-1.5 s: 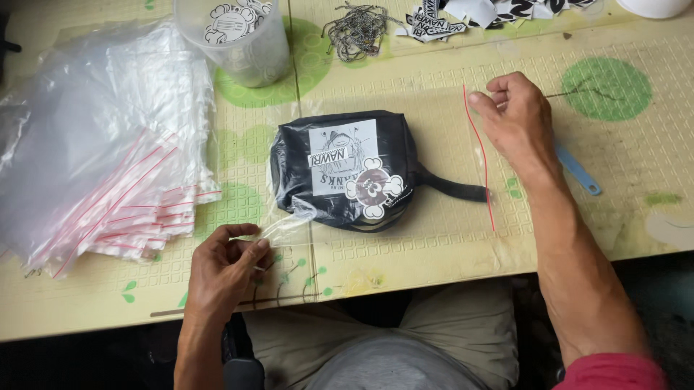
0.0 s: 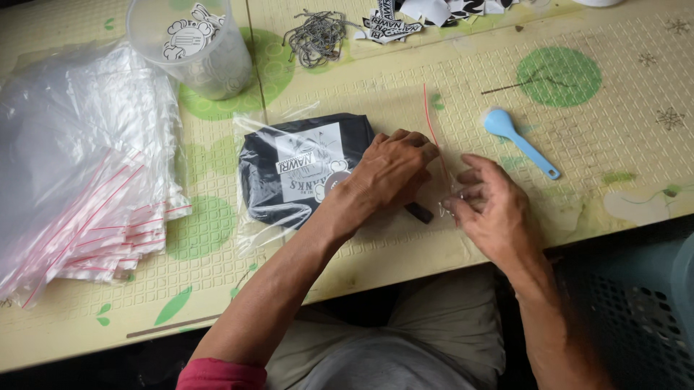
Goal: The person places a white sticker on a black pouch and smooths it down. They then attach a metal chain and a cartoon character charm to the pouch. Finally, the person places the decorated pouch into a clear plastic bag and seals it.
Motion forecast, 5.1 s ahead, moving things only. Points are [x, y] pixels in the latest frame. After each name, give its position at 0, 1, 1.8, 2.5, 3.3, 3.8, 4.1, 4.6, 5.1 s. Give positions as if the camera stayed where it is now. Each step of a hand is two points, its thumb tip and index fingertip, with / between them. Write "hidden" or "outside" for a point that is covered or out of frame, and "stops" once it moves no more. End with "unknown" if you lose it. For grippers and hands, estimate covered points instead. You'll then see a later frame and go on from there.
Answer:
left hand: [427, 174]/[429, 162] [421, 90]/[423, 83] [422, 87]/[422, 81] [422, 84]/[418, 73] [423, 87]/[418, 74] [425, 83]/[421, 73] [424, 84]/[419, 74] [419, 84]/[420, 79] [423, 81]/[418, 74]
right hand: [448, 202]/[464, 159] [438, 211]/[440, 195] [435, 75]/[442, 63] [426, 78]/[438, 67] [430, 85]/[440, 76] [434, 90]/[444, 80] [426, 91]/[440, 80] stops

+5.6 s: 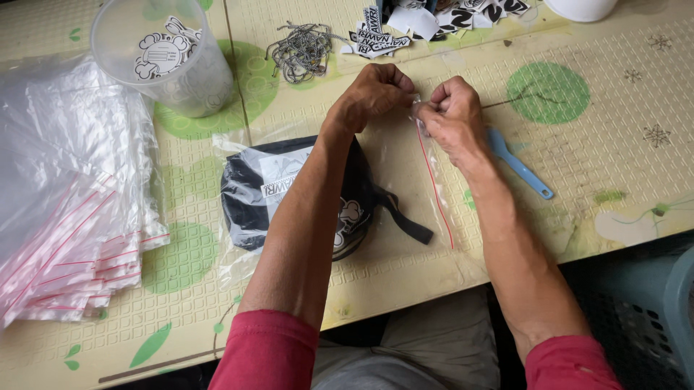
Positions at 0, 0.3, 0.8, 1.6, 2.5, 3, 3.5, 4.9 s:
right hand: [420, 110]/[431, 103] [420, 113]/[434, 106] [415, 120]/[438, 115] [420, 137]/[436, 124] [424, 147]/[445, 140] [430, 151]/[449, 145] [431, 160]/[452, 153] [440, 191]/[463, 188]

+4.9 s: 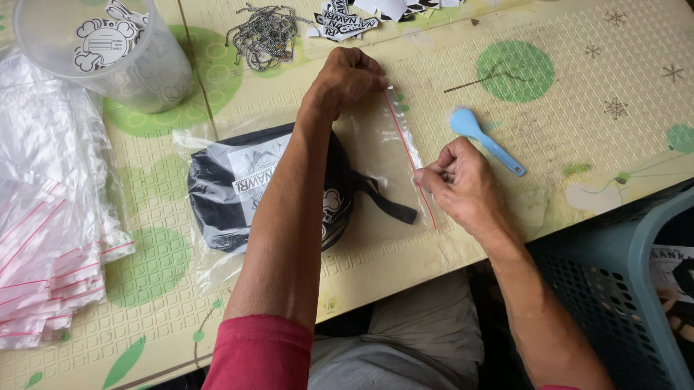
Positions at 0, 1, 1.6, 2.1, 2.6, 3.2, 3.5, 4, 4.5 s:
left hand: [387, 84]/[379, 76] [387, 84]/[380, 76] [387, 82]/[380, 75] [388, 84]/[380, 75] [387, 83]/[379, 75] [389, 80]/[384, 71] [379, 86]/[382, 76] [375, 90]/[383, 77] [370, 90]/[384, 78]
right hand: [417, 175]/[439, 171] [424, 189]/[444, 186] [431, 202]/[452, 194] [436, 212]/[455, 204] [438, 222]/[459, 217] [392, 87]/[406, 79] [393, 91]/[399, 86] [417, 160]/[430, 160] [439, 214]/[456, 219]

